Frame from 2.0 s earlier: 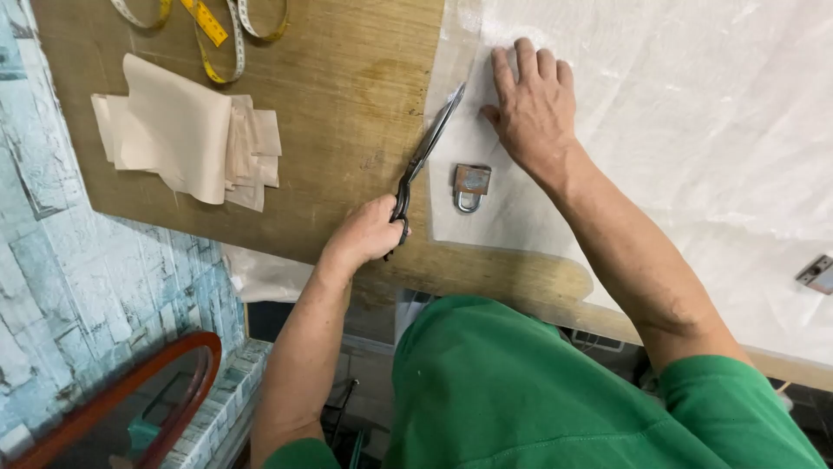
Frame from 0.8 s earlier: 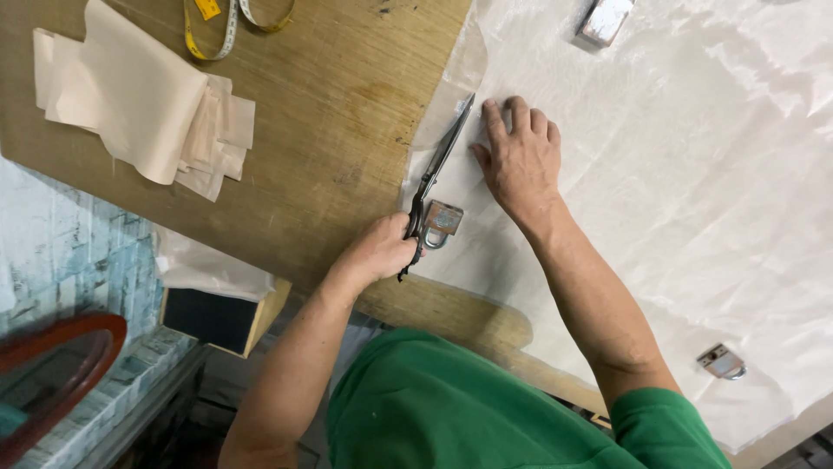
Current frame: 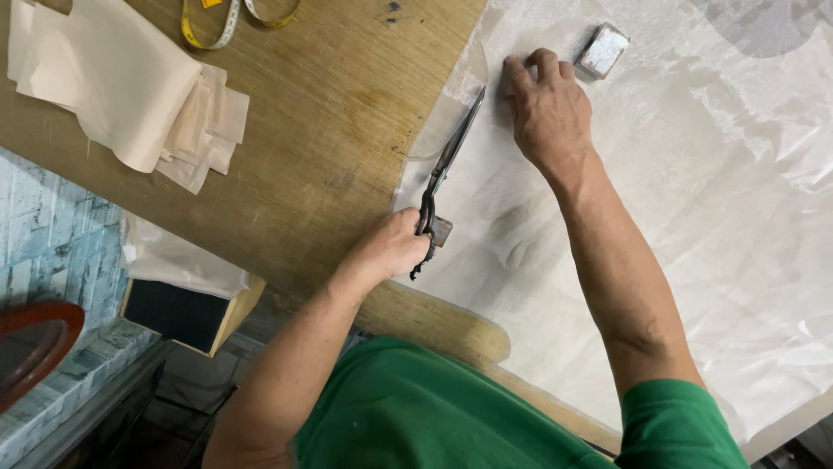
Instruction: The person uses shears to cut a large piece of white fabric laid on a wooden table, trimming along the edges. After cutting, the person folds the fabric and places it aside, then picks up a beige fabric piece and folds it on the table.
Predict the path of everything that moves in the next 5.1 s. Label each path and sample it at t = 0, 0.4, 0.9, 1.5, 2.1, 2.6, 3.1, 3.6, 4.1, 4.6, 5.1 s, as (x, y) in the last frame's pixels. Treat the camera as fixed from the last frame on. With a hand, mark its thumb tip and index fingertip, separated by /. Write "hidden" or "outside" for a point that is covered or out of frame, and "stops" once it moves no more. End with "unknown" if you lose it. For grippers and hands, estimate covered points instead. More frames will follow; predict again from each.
black-handled metal shears: (437, 175) (451, 174) (470, 170) (494, 159) (505, 149) (511, 142) (510, 126) (405, 188) (301, 286) (258, 298) (297, 299)
small curved white fabric scrap: (446, 104) (446, 104) (446, 104) (446, 104) (446, 104) (446, 104) (446, 104) (446, 104) (320, 121) (330, 312) hidden
left hand: (427, 240)/(426, 245) (448, 240)/(449, 243) (471, 232)/(481, 235) (510, 223)/(521, 218) (528, 209)/(536, 202) (544, 201)/(549, 192) (544, 183)/(548, 176) (435, 257)/(438, 231) (331, 338)/(332, 312) (265, 355)/(270, 329) (295, 348)/(301, 327)
right hand: (511, 93)/(511, 58) (515, 91)/(512, 58) (531, 97)/(511, 58) (535, 101)/(513, 59) (532, 98)/(512, 57) (533, 98)/(512, 58) (543, 99)/(511, 63) (545, 91)/(511, 55) (346, 168)/(335, 135) (339, 353)/(341, 343) (454, 388)/(458, 384)

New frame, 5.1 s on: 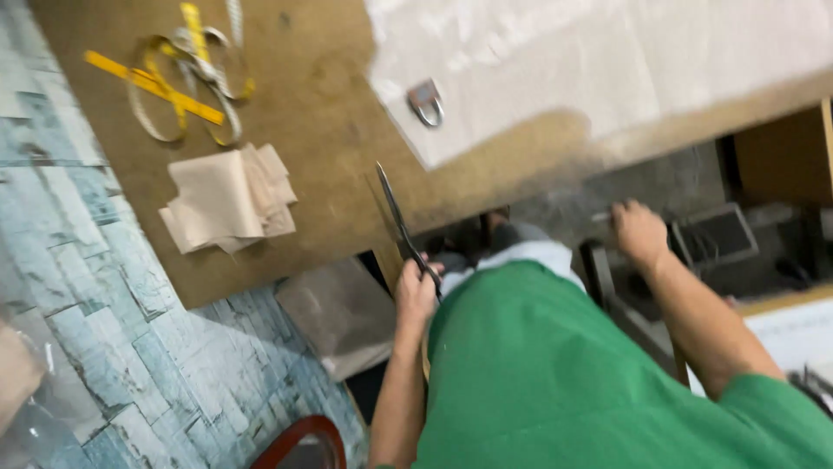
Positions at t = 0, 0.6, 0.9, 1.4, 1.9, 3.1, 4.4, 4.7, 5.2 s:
black-handled metal shears: (404, 234) (340, 191) (302, 133) (312, 53) (333, 36) outside outside outside outside
left hand: (432, 267)/(429, 258) (360, 231)/(354, 236) (308, 181)/(302, 184) (313, 101)/(311, 101) (344, 84)/(351, 86) (346, 41)/(354, 47) outside outside outside
right hand: (616, 222)/(617, 217) (474, 196)/(469, 172) (443, 191)/(444, 161) (436, 192)/(440, 157) stops

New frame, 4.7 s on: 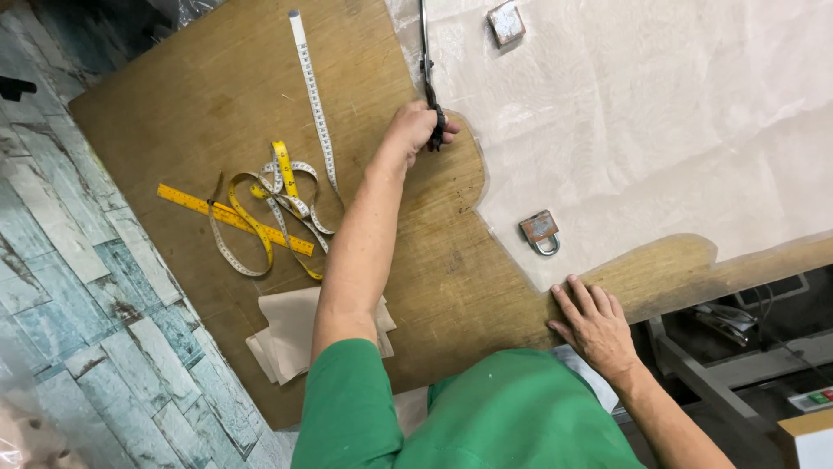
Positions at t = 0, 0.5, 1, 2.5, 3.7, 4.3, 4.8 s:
black-handled metal shears: (427, 65) (423, 48) (484, 244) outside outside outside outside
left hand: (444, 118)/(444, 118) (443, 99)/(442, 97) (499, 296)/(496, 275) outside outside outside outside
right hand: (550, 320)/(554, 288) (550, 322)/(555, 291) (582, 322)/(591, 290) outside outside outside outside

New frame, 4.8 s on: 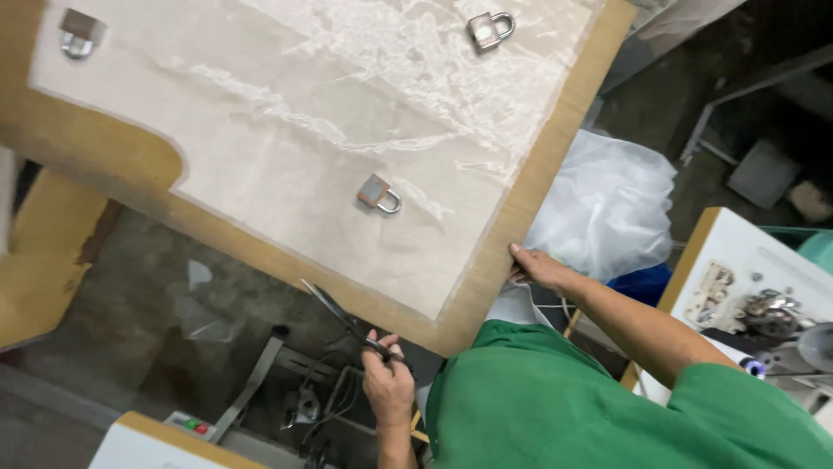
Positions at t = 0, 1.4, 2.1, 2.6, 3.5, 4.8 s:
black-handled metal shears: (351, 326) (465, 185) (514, 81) (521, 59) (581, 30) (647, 51)
left hand: (393, 351)/(380, 333) (491, 221)/(491, 214) (552, 103)/(542, 97) (554, 76)/(554, 83) (636, 27)/(629, 28) (706, 43)/(694, 58)
right hand: (513, 244)/(504, 271) (628, 114)/(633, 123) outside/(606, 24) outside outside outside

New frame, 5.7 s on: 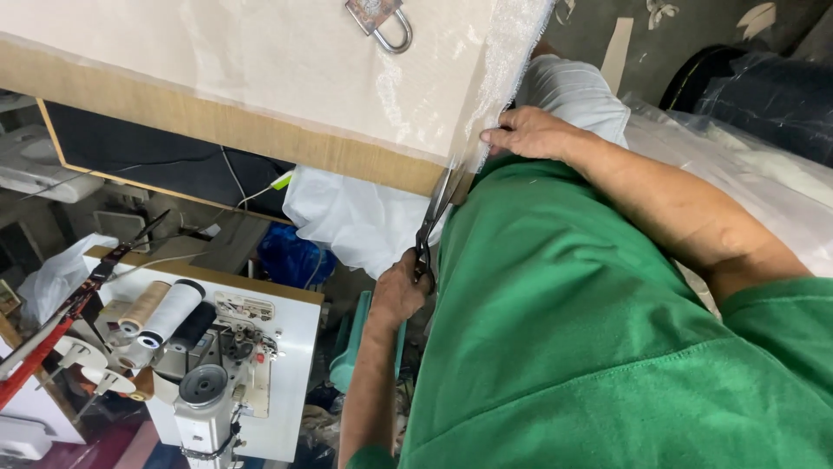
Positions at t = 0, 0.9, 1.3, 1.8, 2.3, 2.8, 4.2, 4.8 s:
black-handled metal shears: (427, 228) (436, 213) (439, 209) (441, 195) (450, 180) (458, 156) (472, 120) (478, 97)
long sheer white fabric edge strip: (505, 72) (515, 68) (519, 58) (531, 40) (541, 28) (550, 6) outside outside
left hand: (426, 277)/(418, 271) (433, 264)/(434, 251) (432, 262)/(434, 254) (435, 249)/(436, 243) (444, 230)/(444, 230) (450, 217)/(446, 216) (475, 173)/(467, 172) (484, 160)/(480, 156)
right hand: (492, 135)/(495, 137) (485, 135)/(494, 138) (486, 135)/(498, 132) (484, 140)/(496, 133) (479, 146)/(490, 147) (483, 142)/(490, 145) (511, 84)/(520, 82) (511, 86)/(516, 85)

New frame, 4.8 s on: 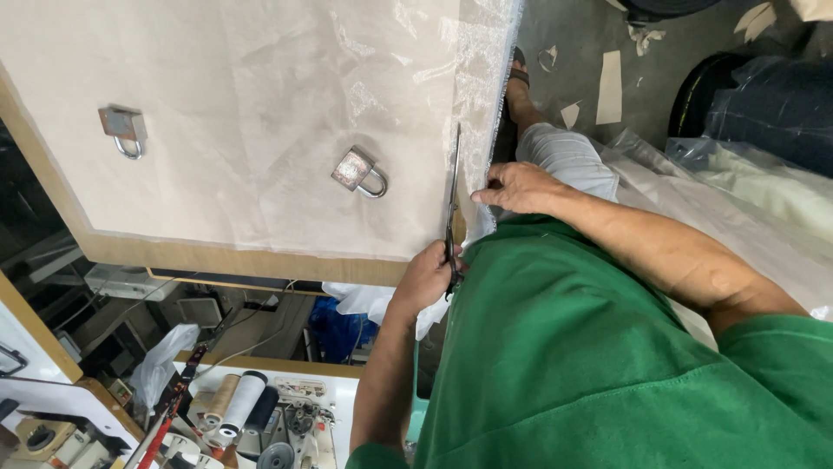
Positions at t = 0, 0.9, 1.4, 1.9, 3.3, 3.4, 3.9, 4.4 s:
black-handled metal shears: (452, 208) (453, 166) (457, 130) (461, 92) outside outside (390, 172) (372, 225)
long sheer white fabric edge strip: (482, 124) (485, 91) (487, 81) (490, 64) (497, 41) (497, 37) (480, 136) (524, 41)
left hand: (464, 262)/(464, 253) (461, 226)/(464, 217) (468, 197)/(467, 188) (470, 162)/(470, 156) (482, 61)/(485, 60) (484, 62)/(486, 59) (412, 231)/(415, 214) (421, 260)/(410, 241)
right hand: (477, 195)/(486, 186) (473, 196)/(483, 188) (473, 198)/(485, 189) (472, 200)/(479, 192) (472, 198)/(489, 195) (471, 198)/(491, 194) (487, 189)/(490, 189) (532, 127)/(538, 123)

